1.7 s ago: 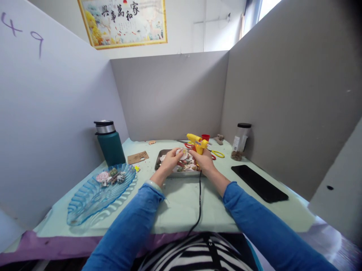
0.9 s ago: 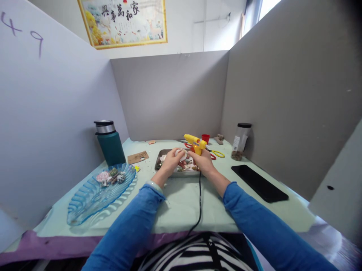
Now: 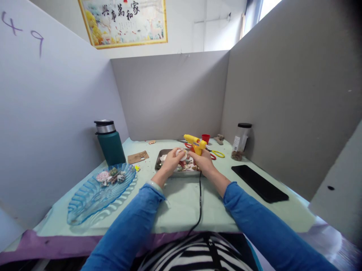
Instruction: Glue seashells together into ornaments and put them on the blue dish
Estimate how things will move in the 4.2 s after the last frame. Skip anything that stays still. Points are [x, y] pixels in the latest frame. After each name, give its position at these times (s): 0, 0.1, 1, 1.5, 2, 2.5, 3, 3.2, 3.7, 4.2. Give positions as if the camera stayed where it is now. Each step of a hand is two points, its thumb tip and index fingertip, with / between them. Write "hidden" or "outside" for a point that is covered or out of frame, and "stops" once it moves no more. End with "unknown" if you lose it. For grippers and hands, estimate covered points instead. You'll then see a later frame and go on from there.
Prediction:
yellow hot glue gun: [196, 143] [196, 143] [196, 143] [195, 144] [195, 143] [195, 144] [194, 144] [190, 147] [188, 149] [188, 149]
white seashell ornament: [181, 154] [181, 154] [182, 155] [181, 155] [181, 154] [181, 155] [174, 151] [172, 151] [169, 150] [169, 150]
left hand: [187, 152]/[185, 153] [187, 152]/[185, 153] [187, 151]/[184, 154] [186, 151]/[184, 154] [187, 151]/[184, 154] [187, 152]/[184, 154] [178, 149]/[177, 150] [176, 149]/[175, 149] [174, 149]/[172, 150] [174, 150]/[172, 150]
right hand: [189, 152]/[190, 154] [189, 152]/[190, 154] [189, 152]/[190, 153] [188, 152]/[190, 154] [189, 152]/[190, 154] [189, 152]/[190, 154] [188, 150]/[190, 156] [185, 153]/[187, 157] [183, 156]/[185, 157] [183, 156]/[185, 158]

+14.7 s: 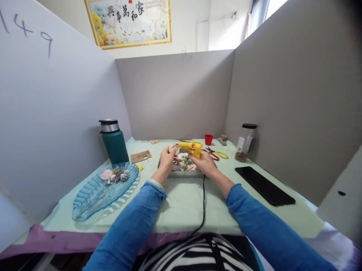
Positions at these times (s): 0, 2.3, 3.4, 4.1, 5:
yellow hot glue gun: [192, 148] [162, 113] hidden [193, 147] [193, 147]
right hand: [189, 155]/[190, 157] [163, 124]/[164, 125] unknown

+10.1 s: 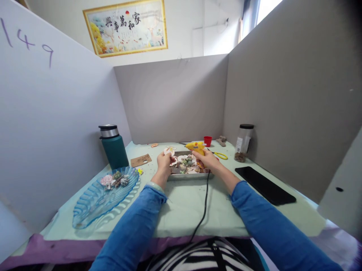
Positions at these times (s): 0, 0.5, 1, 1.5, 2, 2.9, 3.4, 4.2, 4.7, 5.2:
yellow hot glue gun: [196, 148] [187, 163] [187, 167] stops
white seashell ornament: [169, 152] [172, 149] [180, 152] [184, 155] [184, 159] stops
left hand: [173, 154]/[172, 152] [176, 149]/[174, 150] [185, 152]/[182, 150] [187, 152]/[185, 149] [186, 152]/[184, 154] [188, 153]/[186, 154] [190, 154]/[188, 155] [188, 153]/[186, 155] [188, 155]/[186, 157] [188, 155]/[187, 153]
right hand: [192, 152]/[195, 156] [189, 167]/[188, 162] [188, 153]/[187, 154] [190, 155]/[190, 158] [190, 157]/[190, 160] [190, 153]/[190, 155] [191, 154]/[192, 156] [190, 155]/[191, 158] [189, 156]/[189, 159] [188, 155]/[189, 155]

